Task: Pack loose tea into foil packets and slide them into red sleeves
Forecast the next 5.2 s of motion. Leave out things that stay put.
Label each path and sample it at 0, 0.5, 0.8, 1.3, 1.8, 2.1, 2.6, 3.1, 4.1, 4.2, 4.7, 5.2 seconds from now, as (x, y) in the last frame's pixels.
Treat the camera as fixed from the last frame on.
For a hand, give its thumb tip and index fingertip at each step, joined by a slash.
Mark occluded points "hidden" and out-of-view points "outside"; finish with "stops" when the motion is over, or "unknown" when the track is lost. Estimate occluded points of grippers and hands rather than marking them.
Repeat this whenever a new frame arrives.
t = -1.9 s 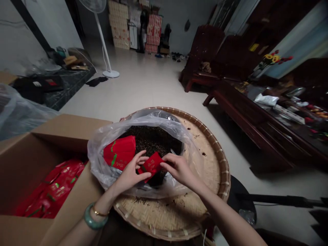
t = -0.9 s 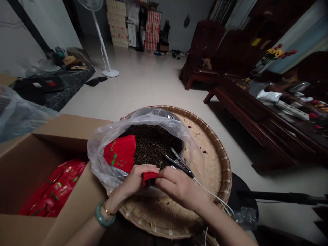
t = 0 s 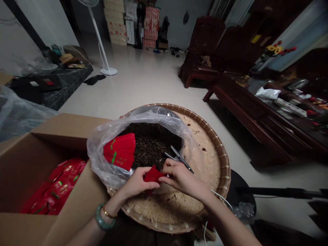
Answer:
black handheld heat sealer: (179, 160) (179, 160) (179, 160) (179, 160) (179, 160) (179, 160) (174, 155) (165, 164) (169, 150) (167, 150) (173, 156) (173, 156)
left hand: (160, 186)/(156, 180) (157, 169)/(157, 177) (159, 184)/(158, 175) (160, 184)/(159, 176) (160, 183)/(158, 178) (163, 185)/(161, 177) (160, 173)/(158, 170) (162, 176)/(159, 172) (159, 174)/(157, 173) (160, 175)/(157, 173) (160, 182)/(157, 177) (159, 180)/(157, 178)
right hand: (159, 180)/(160, 181) (156, 173)/(164, 174) (158, 174)/(158, 170) (156, 176)/(152, 173) (155, 170)/(157, 161) (152, 167)/(158, 173) (175, 161)/(175, 149) (164, 173)/(161, 161) (167, 156)/(165, 148) (167, 154)/(168, 146) (150, 158)/(155, 164) (161, 150)/(156, 157)

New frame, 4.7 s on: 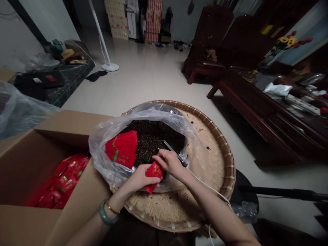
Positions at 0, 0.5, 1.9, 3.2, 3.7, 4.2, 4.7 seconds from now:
red foil tea packet: hidden hidden (141, 171) (150, 162) (153, 165) (155, 170) (154, 169)
left hand: (162, 181)/(159, 175) (161, 180)/(159, 177) (143, 161)/(141, 160) (151, 165)/(151, 163) (153, 169)/(153, 160) (148, 177)/(154, 162) (151, 172)/(156, 161)
right hand: (152, 157)/(157, 163) (164, 149)/(159, 155) (151, 165)/(149, 149) (157, 160)/(156, 161) (156, 164)/(154, 164) (162, 164)/(154, 174) (163, 166)/(153, 176)

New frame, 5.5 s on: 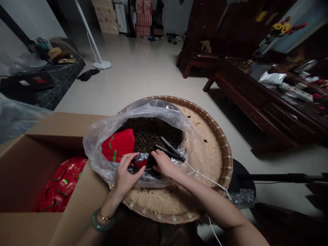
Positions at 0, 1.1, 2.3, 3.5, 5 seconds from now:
red foil tea packet: (140, 161) (142, 161) (152, 165) (151, 165) (148, 168)
left hand: (142, 164)/(139, 154) (144, 164)/(141, 154) (151, 170)/(153, 156) (150, 170)/(152, 157) (150, 170)/(150, 160)
right hand: (155, 167)/(152, 159) (162, 152)/(155, 153) (174, 161)/(162, 156) (165, 169)/(154, 158) (154, 167)/(146, 163)

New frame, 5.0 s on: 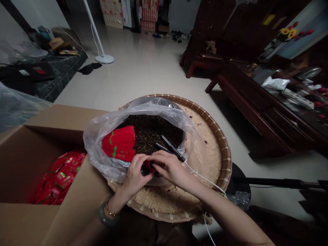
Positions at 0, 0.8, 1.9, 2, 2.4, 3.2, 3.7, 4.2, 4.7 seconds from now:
red foil tea packet: (148, 165) (151, 163) (153, 169) (153, 169) (151, 164) (150, 164) (152, 164) (152, 164) (154, 159)
black handheld heat sealer: (172, 150) (172, 150) (172, 150) (172, 150) (165, 145) (162, 150) (164, 150) (165, 150) (172, 142)
left hand: (150, 168)/(151, 158) (154, 171)/(151, 154) (157, 162)/(156, 164) (161, 170)/(159, 165) (160, 164)/(157, 160) (159, 166)/(156, 163) stops
right hand: (155, 165)/(147, 161) (160, 165)/(156, 167) (155, 159)/(155, 159) (154, 158)/(156, 161) (167, 151)/(167, 139) (163, 155)/(159, 148) (164, 156)/(160, 149) (164, 157)/(161, 150) (169, 147)/(169, 139)

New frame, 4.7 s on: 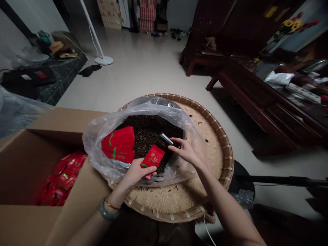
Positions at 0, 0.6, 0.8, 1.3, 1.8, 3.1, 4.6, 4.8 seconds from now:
red foil tea packet: (153, 160) (153, 166) (153, 164) (16, 181) hidden hidden hidden hidden
red foil tea packet: hidden hidden hidden hidden (140, 155) (149, 161) (134, 161) (134, 160)
black handheld heat sealer: (171, 142) (174, 150) stops
left hand: (158, 168)/(154, 166) (160, 171)/(156, 170) (159, 170)/(156, 168) (62, 194)/(78, 144) (136, 158)/(138, 152) (140, 155)/(147, 154) (136, 162)/(134, 152) (136, 161)/(134, 152)
right hand: (168, 147)/(168, 139) (152, 148)/(157, 155) (156, 148)/(159, 153) (154, 146)/(153, 149) (147, 152)/(147, 153) (152, 164)/(146, 162) (149, 166)/(144, 149) (145, 167)/(140, 149)

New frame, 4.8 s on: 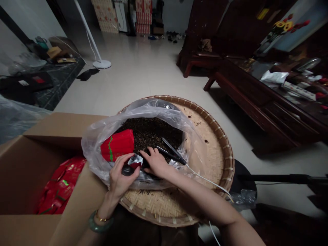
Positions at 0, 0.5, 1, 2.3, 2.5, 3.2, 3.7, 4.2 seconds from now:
red foil tea packet: (134, 163) (134, 164) (133, 163) (138, 163) (139, 164) (146, 164) (149, 165) (148, 165)
left hand: (136, 165)/(133, 155) (135, 165)/(133, 156) (136, 165)/(133, 155) (140, 165)/(139, 156) (141, 165)/(140, 156) (146, 167)/(147, 156) (147, 169)/(150, 158) (147, 170)/(150, 157)
right hand: (145, 170)/(140, 152) (146, 165)/(144, 158) (150, 162)/(146, 160) (163, 154)/(159, 155) (164, 154)/(159, 154) (167, 155)/(163, 156) (163, 152)/(156, 159) (159, 149)/(155, 157)

